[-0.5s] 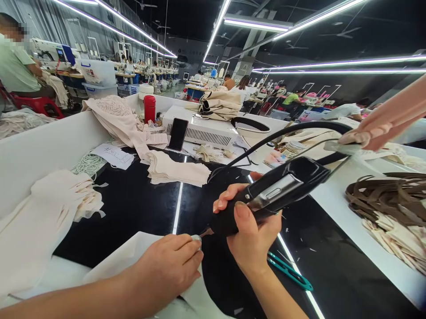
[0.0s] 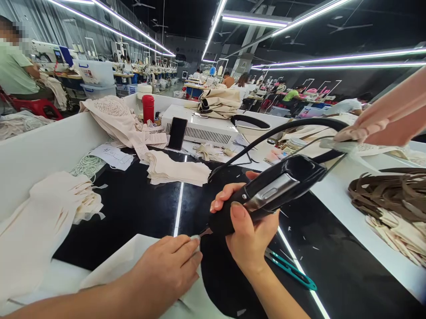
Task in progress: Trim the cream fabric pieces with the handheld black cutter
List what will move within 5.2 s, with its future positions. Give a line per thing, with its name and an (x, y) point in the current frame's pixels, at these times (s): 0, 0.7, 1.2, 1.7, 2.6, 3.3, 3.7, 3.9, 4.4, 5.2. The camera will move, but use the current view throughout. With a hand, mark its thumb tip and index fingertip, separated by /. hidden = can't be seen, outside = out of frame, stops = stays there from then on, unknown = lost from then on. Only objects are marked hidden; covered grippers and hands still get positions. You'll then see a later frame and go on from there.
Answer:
cream fabric piece: (140, 253) (138, 253) (138, 253) (138, 252) (130, 239) (145, 233) (143, 232) stops
black handheld cutter: (270, 192) (276, 190) (269, 192) (263, 191) (305, 198) (304, 224) (302, 224) (304, 225) (306, 220) (308, 234)
left hand: (201, 264)/(202, 253) (199, 264)/(199, 251) (200, 265)/(200, 252) (198, 262)/(199, 252) (179, 233)/(183, 228) (200, 278)/(201, 263) (194, 271)/(198, 255) (191, 269)/(197, 253) stops
right hand: (228, 197)/(248, 177) (233, 194)/(252, 174) (227, 195)/(245, 176) (221, 196)/(241, 176) (250, 198)/(268, 181) (241, 219)/(266, 205) (237, 220)/(265, 211) (237, 221)/(266, 212) (238, 217)/(265, 211) (242, 227)/(268, 219)

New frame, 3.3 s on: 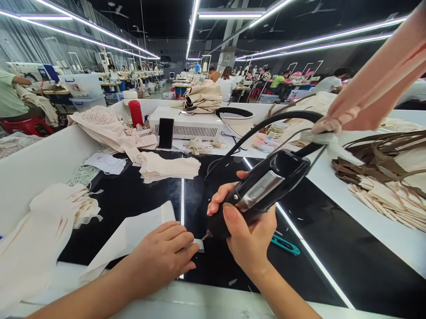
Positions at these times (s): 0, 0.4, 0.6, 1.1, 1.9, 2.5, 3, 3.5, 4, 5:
black handheld cutter: (262, 191) (260, 191) (260, 191) (262, 187) (263, 198) (262, 201) (265, 202) (267, 198) (242, 183) (254, 186)
left hand: (198, 261)/(198, 248) (193, 256)/(195, 241) (190, 255)/(194, 240) (188, 255)/(193, 240) (189, 255)/(193, 240) (185, 260)/(190, 255) (181, 253)/(187, 240) (184, 256)/(188, 243) (188, 258)/(190, 242) (186, 255)/(190, 239)
right hand: (218, 198)/(238, 182) (216, 200)/(237, 188) (216, 201)/(237, 188) (216, 197)/(237, 187) (219, 205)/(239, 194) (216, 210)/(240, 195) (217, 208)/(240, 197) (223, 205)/(241, 184) (204, 190)/(222, 179) (214, 192)/(234, 175)

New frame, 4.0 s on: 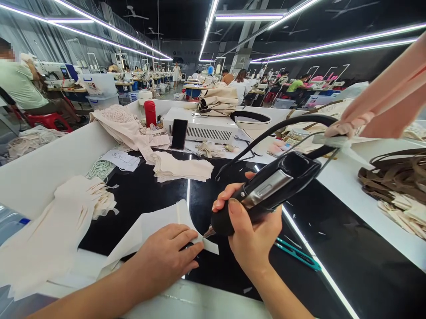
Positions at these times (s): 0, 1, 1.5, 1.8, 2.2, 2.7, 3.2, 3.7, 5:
black handheld cutter: (268, 191) (282, 195) (284, 206) (274, 207) (276, 204) (301, 208) (297, 208) (296, 206) (293, 200)
left hand: (199, 262)/(202, 246) (198, 258)/(202, 242) (194, 257)/(200, 243) (192, 254)/(202, 242) (192, 252)/(202, 243) (198, 241)/(196, 242) (200, 234)/(198, 239) (195, 234)/(197, 241) (197, 237)/(199, 241)
right hand: (225, 194)/(245, 184) (236, 198)/(258, 182) (233, 209)/(256, 190) (225, 209)/(252, 190) (226, 207)/(253, 190) (243, 206)/(272, 193) (241, 207)/(268, 197) (242, 207)/(267, 201) (238, 201)/(263, 186)

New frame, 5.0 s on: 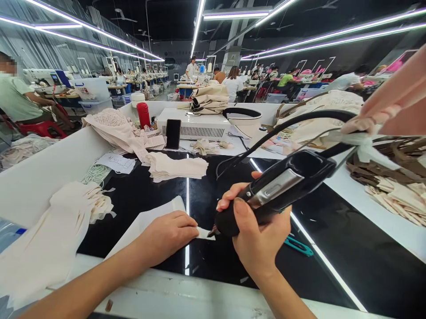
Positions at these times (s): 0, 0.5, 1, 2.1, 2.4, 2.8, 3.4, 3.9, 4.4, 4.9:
cream fabric piece: (150, 217) (152, 217) (180, 222) (173, 248) stops
black handheld cutter: (277, 190) (269, 190) (273, 176) (247, 175) (242, 176) (241, 180) (241, 181) (239, 180) (238, 180) (235, 185)
left hand: (194, 233)/(197, 237) (194, 232)/(197, 233) (177, 236)/(183, 239) (189, 239)/(194, 227) (189, 240)/(194, 227) (188, 240)/(198, 225) (187, 240)/(198, 224) (184, 238)/(194, 229) (186, 241)/(196, 229) (185, 240)/(199, 224)
right hand: (228, 195)/(250, 178) (227, 196)/(248, 187) (235, 181)/(252, 180) (216, 181)/(230, 177) (212, 183)/(226, 180) (209, 190)/(224, 184) (208, 192)/(223, 185) (207, 192)/(222, 186) (207, 189)/(221, 184) (203, 195)/(218, 188)

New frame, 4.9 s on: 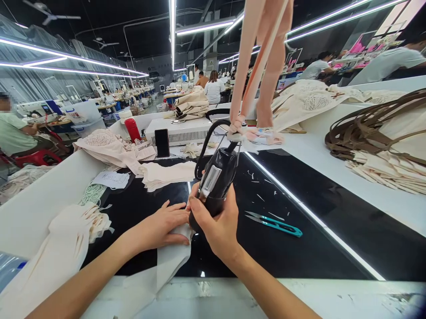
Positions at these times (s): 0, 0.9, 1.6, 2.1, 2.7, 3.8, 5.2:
cream fabric piece: (172, 256) (182, 234) (177, 243) (179, 247) (181, 248) (180, 250) (177, 246)
black handheld cutter: (215, 182) (229, 173) (241, 187) (234, 171) (207, 159) (207, 160) (223, 165)
left hand: (186, 244)/(198, 226) (168, 241)/(186, 246) (183, 217)/(188, 221) (182, 223)/(188, 224) stops
right hand: (188, 195)/(202, 187) (198, 185)/(213, 181) (210, 200)/(222, 179) (205, 182)/(217, 165) (185, 170)/(197, 158) (186, 171)/(198, 158) (198, 177)/(209, 162)

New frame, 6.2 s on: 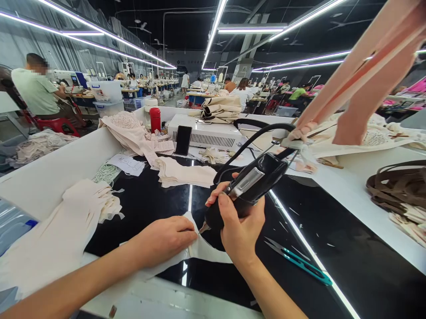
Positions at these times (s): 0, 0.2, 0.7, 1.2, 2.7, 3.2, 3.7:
cream fabric piece: (181, 253) (183, 251) (175, 234) (171, 228) (168, 233) (149, 229) (184, 222)
black handheld cutter: (248, 186) (275, 190) (294, 213) (294, 209) (259, 191) (286, 188) (319, 185)
left hand: (193, 239)/(197, 242) (193, 240)/(195, 242) (201, 246)/(203, 249) (196, 253)/(200, 256) (200, 253)/(203, 249) (206, 231)/(200, 225) (199, 181)/(200, 179)
right hand: (218, 191)/(230, 188) (234, 194)/(250, 183) (252, 215)/(273, 198) (247, 211)/(268, 197) (225, 193)/(241, 183) unknown

